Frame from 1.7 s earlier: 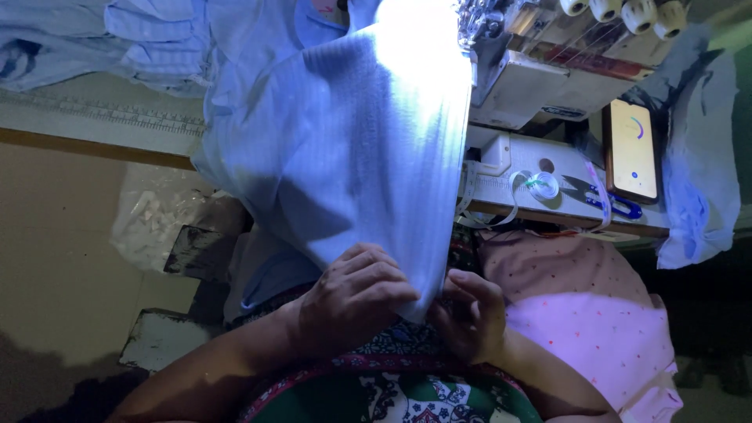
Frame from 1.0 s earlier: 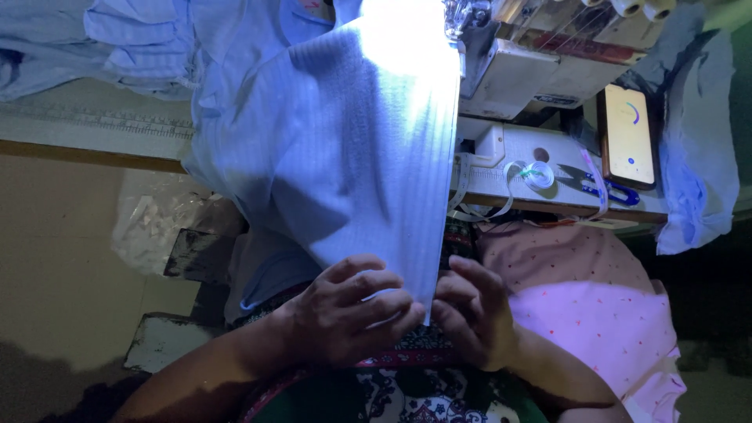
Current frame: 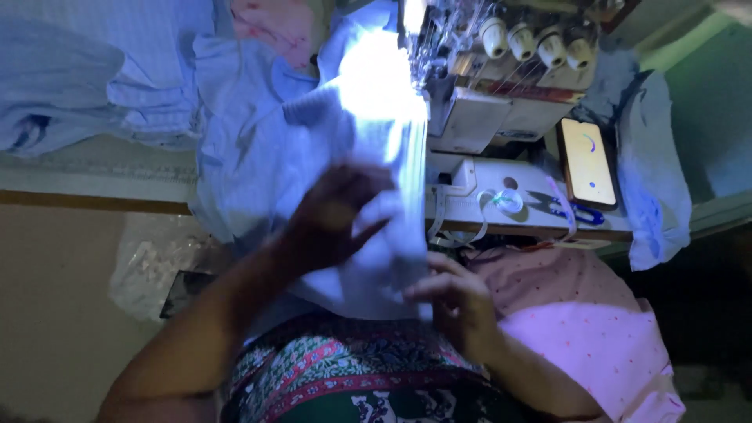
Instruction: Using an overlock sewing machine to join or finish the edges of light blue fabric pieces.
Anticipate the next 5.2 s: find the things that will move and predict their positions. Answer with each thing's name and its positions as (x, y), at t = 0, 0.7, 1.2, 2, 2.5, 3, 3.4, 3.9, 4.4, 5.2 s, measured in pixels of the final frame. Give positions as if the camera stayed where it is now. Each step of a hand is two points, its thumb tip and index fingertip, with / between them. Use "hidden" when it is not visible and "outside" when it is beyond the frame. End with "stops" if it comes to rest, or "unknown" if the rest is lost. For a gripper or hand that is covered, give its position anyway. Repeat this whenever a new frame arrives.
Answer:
light blue striped garment: (317, 176) (332, 140) (336, 118) (318, 79) (298, 88) (298, 88) (298, 88) (292, 91) (294, 80) (299, 74)
thin white ribbon tape: (441, 229) (441, 229) (441, 229) (438, 221) (476, 209) (474, 191) (437, 223) (448, 204) (437, 188) (438, 184)
left hand: (392, 216)/(393, 191) (419, 116)/(403, 65) (365, 23)/outside (268, 73)/(266, 62) (450, 190)/(465, 168) (405, 160)/(411, 159) (422, 160)/(423, 158) (402, 114)/(394, 120) (393, 83)/(398, 70) (417, 104)/(426, 80)
right hand: (434, 293)/(409, 297) (409, 243)/(404, 242) (417, 119)/(404, 122) (432, 194)/(448, 181) (480, 193)/(475, 192) (498, 173)/(495, 148) (445, 167)/(434, 160) (461, 82)/(454, 76) (444, 91)/(444, 86) (436, 95)/(433, 97)

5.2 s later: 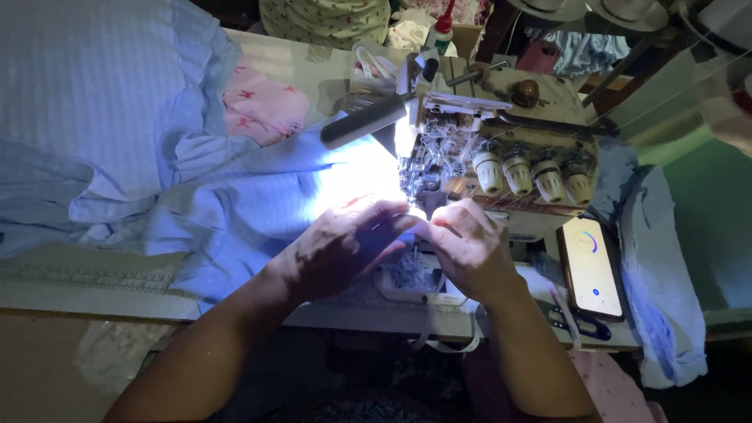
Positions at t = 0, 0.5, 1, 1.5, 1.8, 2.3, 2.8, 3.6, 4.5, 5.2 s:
light blue striped garment: (276, 209) (276, 205) (277, 205) (275, 206) (272, 219) (275, 225) (277, 221) (241, 220) (423, 385) outside
thin white ribbon tape: (428, 311) (428, 296) (428, 298) (428, 303) (423, 311) (426, 322) (426, 322) (433, 344) hidden (441, 374)
left hand: (405, 239)/(415, 216) (403, 244)/(409, 235) (403, 246)/(407, 236) (401, 247)/(404, 243) (397, 257)/(403, 248) (401, 259)/(405, 250) (405, 261)/(411, 243) (336, 190)/(328, 179) (299, 348)/(286, 341) outside
right hand: (426, 224)/(423, 224) (428, 201)/(430, 206) (433, 202)/(438, 212) (435, 200)/(441, 213) (430, 212)/(438, 212) (409, 258)/(410, 240) (422, 252)/(417, 248) (422, 279)/(412, 281) (614, 320)/(624, 285) outside

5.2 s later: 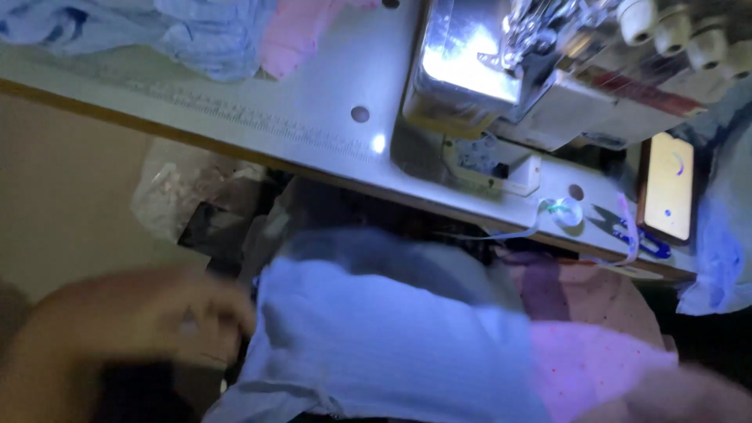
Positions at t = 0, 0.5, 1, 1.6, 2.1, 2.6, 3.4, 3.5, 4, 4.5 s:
light blue striped garment: (388, 341) (366, 340) (354, 108) (377, 122) (377, 111) (380, 111) (386, 106) (388, 106) (390, 104) (394, 102)
left hand: (231, 365)/(252, 349) (299, 261)/(289, 256) outside (477, 31)/(479, 8) (513, 46)/(521, 49) (510, 73)/(513, 76) (498, 73)/(512, 60) (502, 77)/(519, 60) (524, 63)/(517, 66) (498, 74)/(513, 51)
right hand: (379, 302)/(321, 263) (398, 281)/(398, 260) (458, 115)/(468, 119) (470, 144)/(470, 132) (481, 134)/(522, 95) (529, 104)/(528, 103) (500, 121)/(521, 101) (490, 122)/(515, 100) (501, 130)/(506, 125) (478, 149)/(476, 162)

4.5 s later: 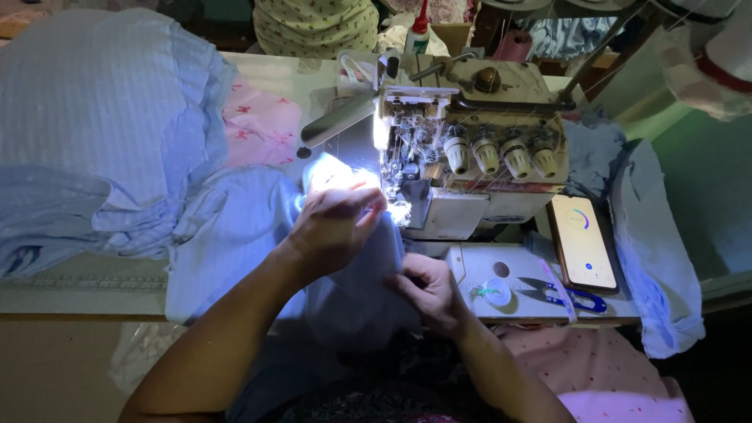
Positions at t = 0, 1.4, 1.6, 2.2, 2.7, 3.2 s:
light blue striped garment: (300, 256) (291, 250) (292, 246) (306, 260) (284, 294) (284, 320)
left hand: (380, 211)/(383, 195) (391, 236)/(396, 212) (385, 232)/(389, 214) (251, 285)/(246, 277) outside outside
right hand: (382, 274)/(386, 283) (390, 255)/(389, 272) (391, 251)/(393, 264) (382, 363)/(410, 374) (366, 420)/(369, 413) outside

